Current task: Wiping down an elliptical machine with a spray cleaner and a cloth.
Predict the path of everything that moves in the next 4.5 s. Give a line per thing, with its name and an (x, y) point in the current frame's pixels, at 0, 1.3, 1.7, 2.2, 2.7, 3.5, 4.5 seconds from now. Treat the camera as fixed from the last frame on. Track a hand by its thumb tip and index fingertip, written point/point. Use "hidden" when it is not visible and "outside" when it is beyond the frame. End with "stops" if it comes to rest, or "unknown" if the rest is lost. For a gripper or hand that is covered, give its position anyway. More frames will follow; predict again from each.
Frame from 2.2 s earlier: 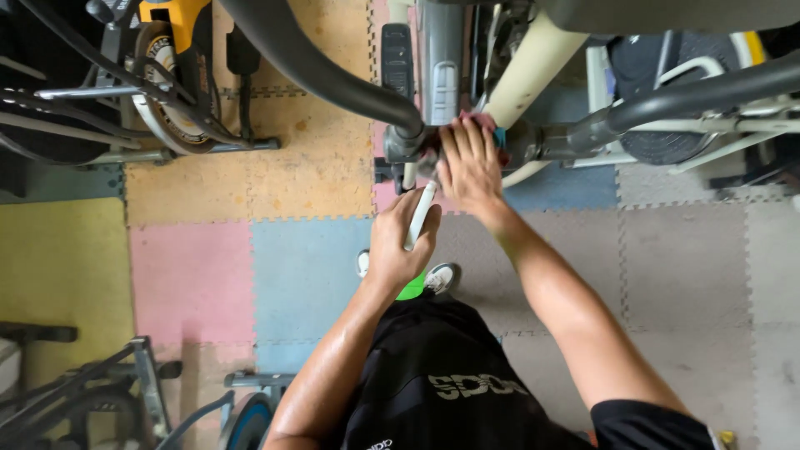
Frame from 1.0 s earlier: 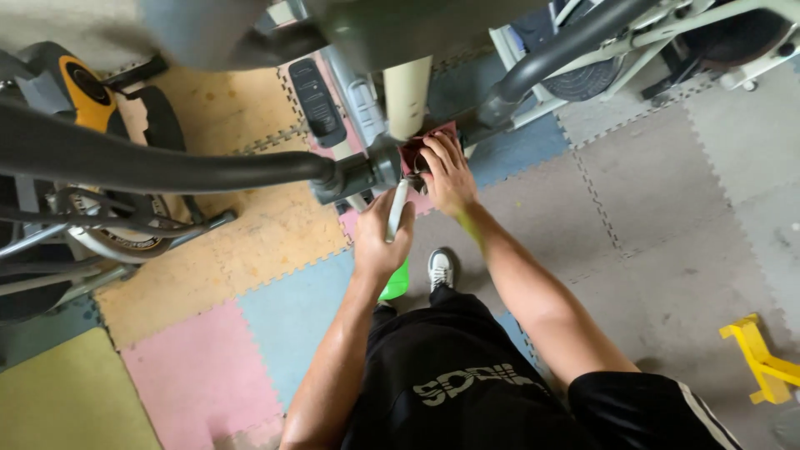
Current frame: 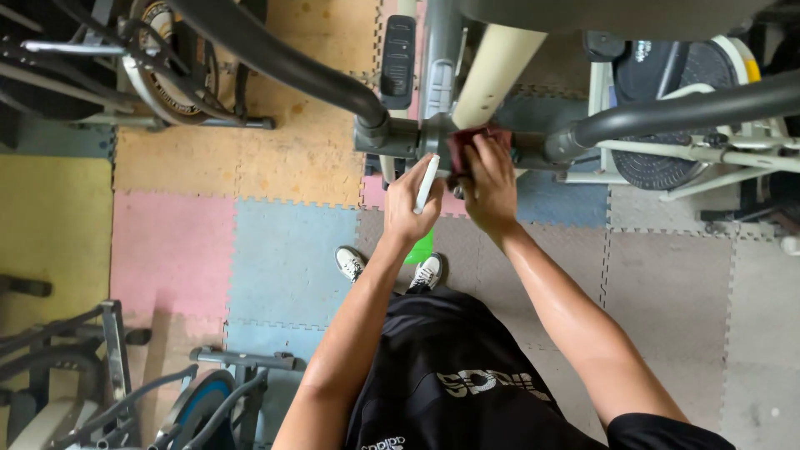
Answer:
green spray bottle with white nozzle: (421, 210) (392, 250) (364, 261) (346, 246) (354, 231) (374, 233) (377, 239)
dark red cleaning cloth: (475, 145) (429, 151) (454, 156) (381, 156) (403, 144) (400, 159) (390, 176)
left hand: (437, 183)/(432, 156) (402, 224)/(396, 200) (372, 241)/(364, 215) (354, 229)/(349, 206) (358, 217)/(354, 199) (376, 221)/(372, 209) (379, 227)/(378, 217)
right hand: (462, 176)/(470, 146) (426, 180)/(404, 168) (461, 180)/(431, 175) (382, 174)/(364, 163) (404, 168)/(405, 166) (392, 179)/(391, 175) (394, 190)/(383, 179)

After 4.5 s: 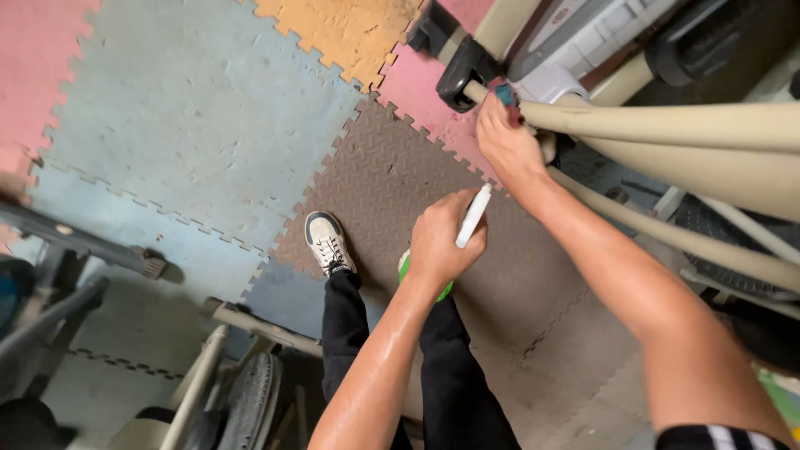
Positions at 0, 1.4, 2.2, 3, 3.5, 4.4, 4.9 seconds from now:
green spray bottle with white nozzle: (458, 240) (557, 283) (730, 348) (662, 356) (593, 343) (559, 278) (581, 291)
dark red cleaning cloth: (508, 103) (722, 208) hidden (705, 242) (793, 269) (556, 160) (703, 223)
left hand: (477, 220)/(481, 195) (593, 285)/(599, 248) (763, 349)/(777, 322) (680, 341)/(693, 312) (609, 335)/(620, 304) (570, 266)/(566, 250) (593, 280)/(592, 263)
right hand: (495, 133)/(489, 100) (671, 209)/(660, 182) (655, 324)/(655, 303) (631, 235)/(668, 212) (737, 273)/(756, 252) (543, 178)/(534, 154) (654, 229)/(659, 219)

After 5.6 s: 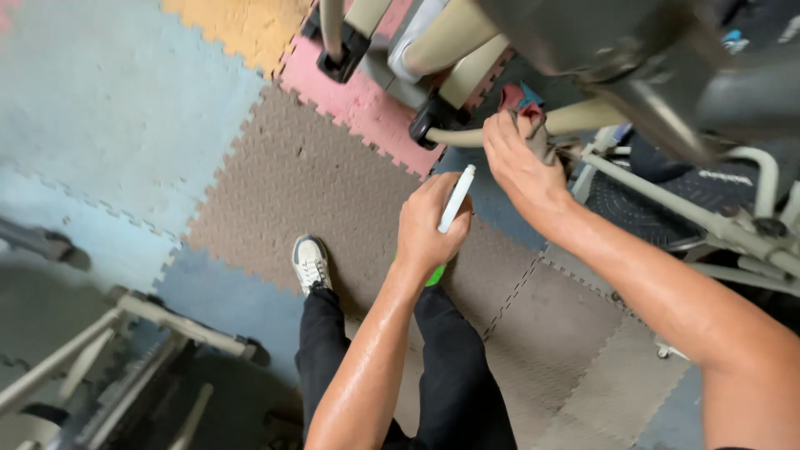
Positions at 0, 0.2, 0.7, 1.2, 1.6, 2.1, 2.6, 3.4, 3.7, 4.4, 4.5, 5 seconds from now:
green spray bottle with white nozzle: (446, 222) (488, 259) (617, 402) hidden hidden hidden hidden hidden hidden hidden hidden hidden
dark red cleaning cloth: (530, 119) (577, 141) (675, 14) (722, 12) hidden outside hidden hidden hidden hidden hidden hidden
left hand: (463, 207)/(464, 185) (519, 241)/(525, 202) (680, 363)/(789, 244) unknown
right hand: (514, 156)/(507, 118) (555, 194)/(540, 148) (602, 45)/outside outside unknown

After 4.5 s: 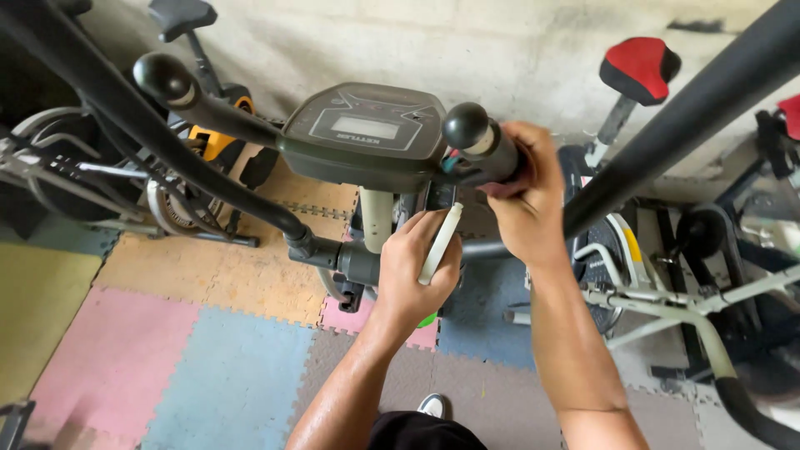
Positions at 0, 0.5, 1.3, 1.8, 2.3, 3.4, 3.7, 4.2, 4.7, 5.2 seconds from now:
green spray bottle with white nozzle: (435, 262) (447, 277) (422, 319) (390, 341) (424, 331) (561, 280) (559, 286) (578, 312) (596, 287) (611, 227)
dark red cleaning cloth: (502, 177) (482, 178) (485, 241) (475, 226) (572, 199) (575, 230) (639, 156) (560, 256) (589, 237) (599, 177)
left hand: (453, 238)/(455, 218) (463, 253)/(459, 230) (439, 302)/(439, 287) (405, 322)/(410, 299) (445, 314)/(449, 296) (580, 255)/(579, 230) (577, 262)/(577, 238) (593, 299)/(599, 270) (618, 272)/(618, 255) (631, 206)/(619, 198)
right hand: (482, 182)/(504, 132) (468, 180)/(486, 144) (469, 295)/(458, 258) (433, 259)/(452, 249) (547, 228)/(559, 198) (580, 233)/(567, 199) (689, 166)/(627, 128) (553, 260)/(566, 266) (590, 235)/(589, 227) (585, 165)/(580, 170)

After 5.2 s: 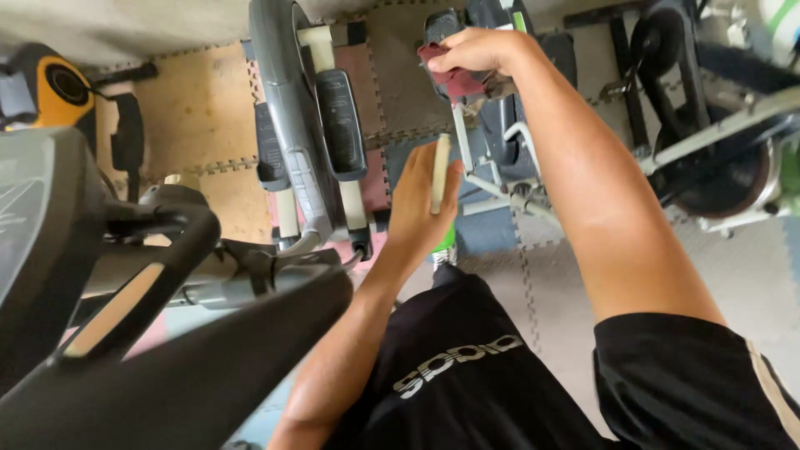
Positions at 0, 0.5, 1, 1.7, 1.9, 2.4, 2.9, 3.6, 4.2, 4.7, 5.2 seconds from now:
green spray bottle with white nozzle: (440, 198) (375, 158) (343, 122) (298, 134) (281, 117) (284, 113) (338, 183) (324, 148) (348, 157) (362, 163) (360, 160)
dark red cleaning cloth: (460, 75) (379, 78) (336, 47) (281, 93) (267, 81) (235, 101) (291, 222) (292, 226) (294, 229) (303, 234) (307, 210)
left hand: (458, 163)/(446, 148) (381, 127)/(356, 114) (337, 94)/(316, 89) (292, 120)/(269, 109) (282, 109)/(248, 99) (257, 111)/(243, 119) (314, 194)/(308, 212) (306, 167)/(307, 185) (331, 178)/(331, 196) (342, 180)/(340, 196) (349, 179)/(347, 191)
right hand: (434, 67)/(436, 70) (351, 76)/(356, 82) (313, 52)/(322, 57) (268, 105)/(268, 104) (260, 93)/(263, 95) (240, 108)/(235, 120) (293, 227)/(286, 234) (300, 259)/(304, 279) (287, 228)/(292, 227) (291, 241)/(292, 236) (295, 198)/(298, 223)

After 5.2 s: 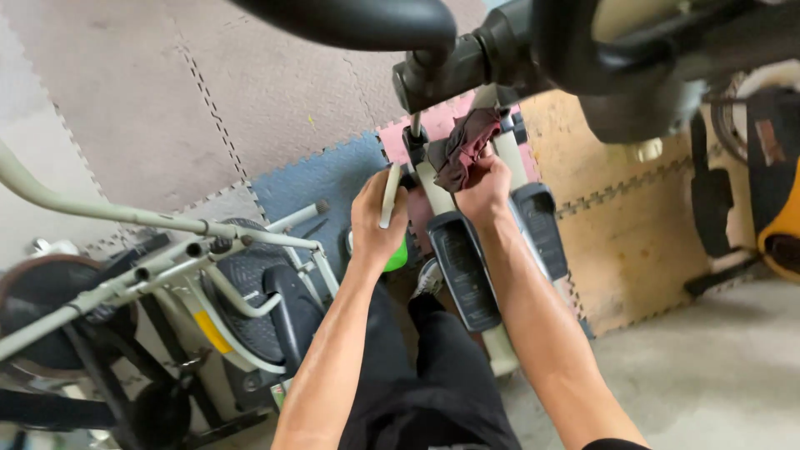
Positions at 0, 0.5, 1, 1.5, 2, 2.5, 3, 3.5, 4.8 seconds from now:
green spray bottle with white nozzle: (390, 219) (395, 177) (388, 164) (384, 171) (390, 176) (385, 188) (390, 213) (391, 213) (410, 234)
dark red cleaning cloth: (462, 146) (415, 103) (434, 91) (457, 95) (424, 120) (418, 174) (428, 163) (418, 172) (428, 202)
left hand: (400, 191)/(399, 174) (404, 161)/(402, 144) (394, 155)/(393, 137) (389, 165)/(389, 148) (395, 165)/(396, 154) (390, 179)/(389, 170) (393, 202)/(392, 194) (394, 203)/(393, 195) (417, 224)/(416, 216)
right hand: (480, 157)/(472, 126) (417, 97)/(447, 77) (422, 96)/(439, 90) (425, 95)/(447, 83) (412, 123)/(428, 114) (407, 198)/(410, 178) (422, 172)/(434, 159) (421, 189)/(416, 168) (428, 217)/(426, 197)

